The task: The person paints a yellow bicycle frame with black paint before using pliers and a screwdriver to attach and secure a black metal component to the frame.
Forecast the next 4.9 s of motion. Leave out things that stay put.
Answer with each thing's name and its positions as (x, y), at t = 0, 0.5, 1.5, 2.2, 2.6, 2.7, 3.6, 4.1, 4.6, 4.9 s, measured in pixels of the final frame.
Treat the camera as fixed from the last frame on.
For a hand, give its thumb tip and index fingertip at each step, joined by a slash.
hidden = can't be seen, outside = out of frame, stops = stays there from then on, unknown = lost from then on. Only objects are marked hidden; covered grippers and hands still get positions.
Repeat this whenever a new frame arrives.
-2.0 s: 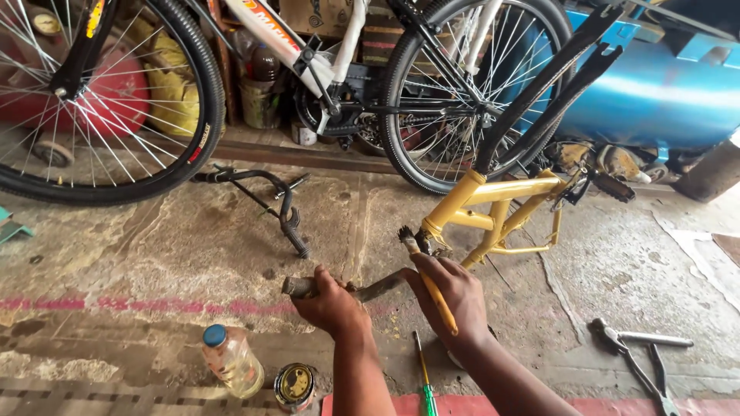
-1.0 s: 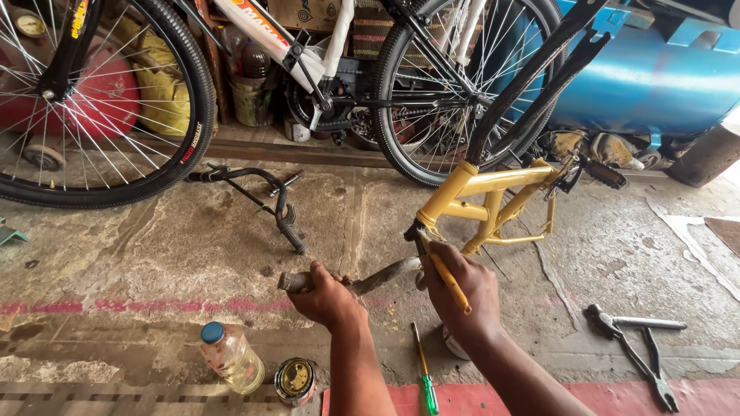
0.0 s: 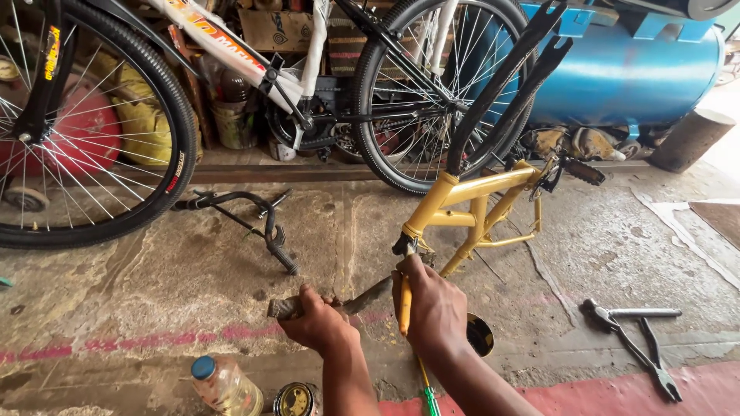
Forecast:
paintbrush with orange wooden handle: (406, 295) (413, 291) (425, 299) (509, 270) (524, 286) (533, 287) (496, 298) (422, 311) (430, 320) (427, 309)
left hand: (306, 285)/(302, 296) (307, 285)/(306, 295) (297, 291)/(303, 305) (308, 296)/(300, 310) (348, 334)/(315, 345) (346, 338)/(317, 350) (420, 342)/(423, 356) (392, 367)/(389, 376) (399, 362)/(397, 372) (437, 335)/(435, 345)
right hand: (405, 278)/(407, 275) (401, 274)/(413, 272) (403, 287)/(411, 282) (482, 265)/(478, 262) (506, 277)/(495, 270) (512, 275)/(501, 268) (463, 293)/(456, 271) (404, 303)/(399, 282) (415, 311)/(410, 291) (413, 300)/(409, 278)

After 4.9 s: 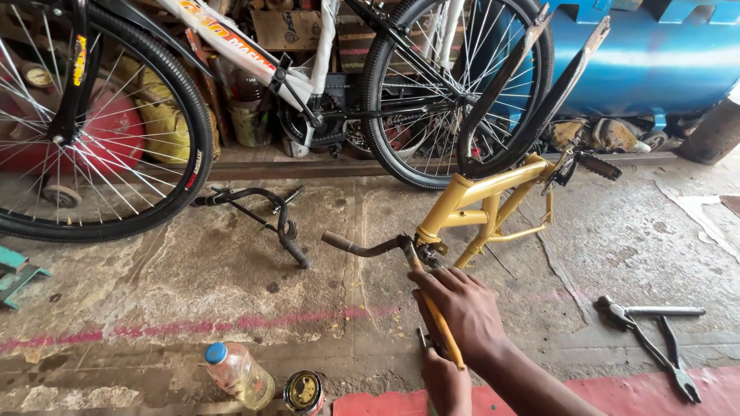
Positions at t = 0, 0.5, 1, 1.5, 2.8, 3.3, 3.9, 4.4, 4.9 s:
paintbrush with orange wooden handle: (432, 305) (448, 308) (437, 311) (435, 298) (444, 297) (457, 300) (436, 293) (454, 297) (460, 290)
left hand: (447, 331)/(446, 340) (446, 331)/(446, 340) (445, 331)/(445, 339) (447, 332)/(446, 339) (449, 332)/(447, 338) (449, 332)/(447, 337) (447, 332)/(447, 341) (436, 330)/(442, 348) (427, 332)/(431, 357)
right hand: (418, 296)/(415, 274) (432, 299)/(432, 273) (415, 295)/(427, 287) (418, 283)/(431, 276) (425, 277)/(437, 272) (439, 284)/(452, 277) (418, 276)/(430, 271) (430, 288)/(438, 285) (434, 279)/(443, 274)

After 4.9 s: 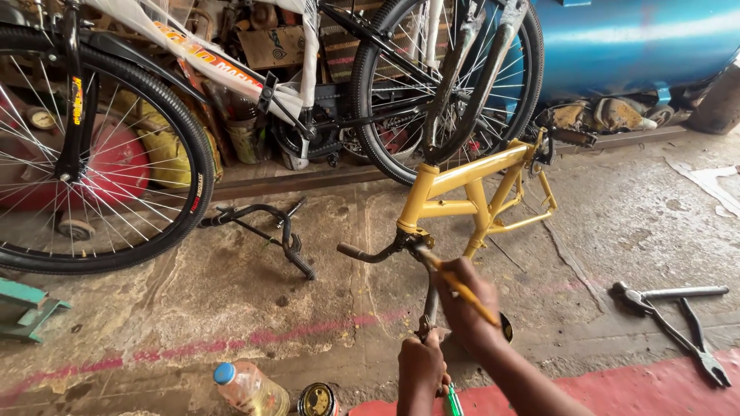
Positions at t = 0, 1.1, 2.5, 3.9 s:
paintbrush with orange wooden handle: (457, 287) (441, 306) (442, 296) (509, 263)
left hand: (431, 330)/(437, 356) (439, 335)/(445, 357) (441, 337)/(446, 357) (392, 363)/(382, 366)
right hand: (430, 278)/(438, 272) (422, 295)/(431, 288) (430, 291)/(424, 281) (484, 257)/(485, 257)

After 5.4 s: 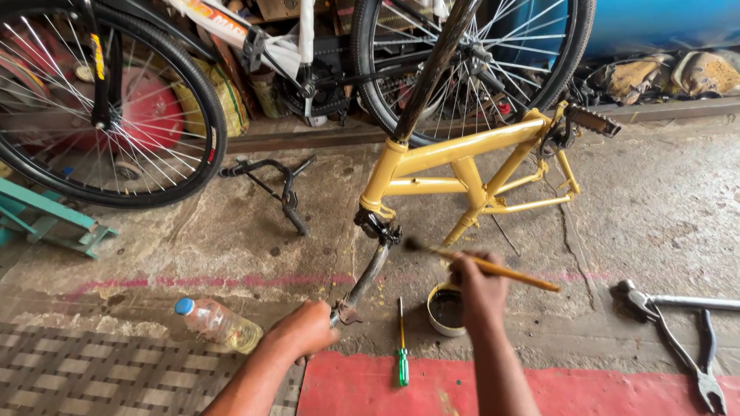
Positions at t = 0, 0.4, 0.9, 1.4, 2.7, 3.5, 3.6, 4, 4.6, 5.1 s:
paintbrush with orange wooden handle: (483, 266) (490, 296) (468, 309) (491, 286) (480, 280) (493, 280) (499, 286) (483, 315) (491, 324) (497, 324)
metal pliers with dark handles: (695, 356) (695, 356) (695, 356) (695, 356) (695, 356) (695, 356) (695, 356) (695, 356) (695, 356) (685, 336)
yellow bicycle frame with dark fork and handlebar: (442, 169) (439, 172) (442, 177) (433, 178) (440, 180) (438, 178) (436, 178) (433, 178) (442, 177) (410, 168)
left hand: (334, 337)/(322, 341) (337, 340)/(318, 337) (332, 344)/(320, 332) (321, 342)/(318, 325) (325, 351)/(327, 330) (325, 352)/(326, 334) (323, 352)/(324, 334) (323, 348)/(323, 329) (347, 327)/(324, 304) (329, 336)/(325, 326)
right hand: (459, 257)/(463, 255) (481, 295)/(483, 291) (455, 307)/(462, 303) (474, 272)/(468, 269) (447, 265)/(444, 261) (468, 268)/(469, 263) (471, 278)/(476, 274) (474, 315)/(472, 315) (531, 310)/(532, 314) (660, 357)/(700, 351)

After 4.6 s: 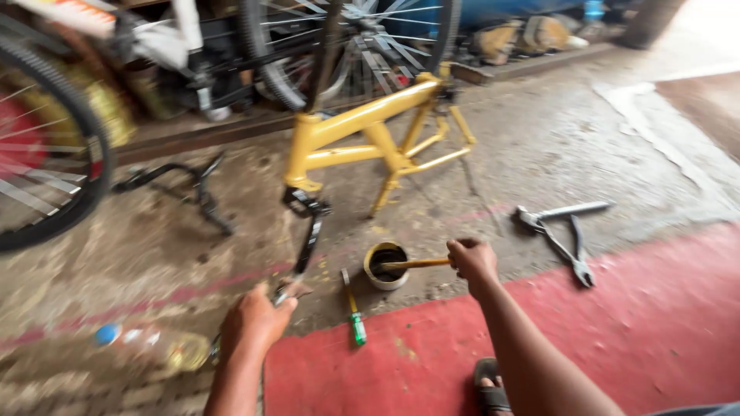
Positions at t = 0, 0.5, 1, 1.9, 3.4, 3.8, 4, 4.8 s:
metal pliers with dark handles: (569, 250) (561, 232) (564, 231) (309, 250) (292, 326) (272, 333) (289, 338) (290, 327)
yellow bicycle frame with dark fork and handlebar: (353, 139) (322, 141) (329, 143) (333, 136) (309, 152) stops
left hand: (293, 301)/(264, 287) (276, 322)/(270, 314) (265, 332)/(256, 323) (272, 312)/(266, 283) (259, 322)/(262, 287) stops
right hand: (451, 243)/(453, 247) (548, 255)/(573, 243) (543, 244)/(546, 249) (348, 284)/(350, 272) (348, 322)/(321, 304) (347, 330)/(324, 292) (355, 327)/(323, 289) (358, 328)/(335, 282)

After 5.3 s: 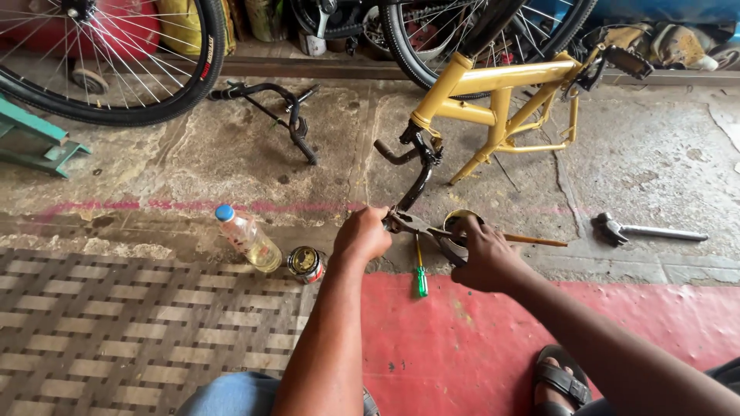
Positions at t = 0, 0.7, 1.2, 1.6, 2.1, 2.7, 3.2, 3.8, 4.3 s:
metal pliers with dark handles: (434, 236) (432, 233) (436, 234) (441, 233) (435, 232) (433, 231) (430, 231) (436, 233) (450, 232)
right hand: (459, 273)/(457, 231) (468, 265)/(449, 226) (465, 269)/(450, 226) (471, 262)/(447, 219) (473, 260)/(445, 217) (462, 266)/(439, 228) (467, 265)/(440, 223) (471, 261)/(446, 220) (474, 256)/(445, 214)

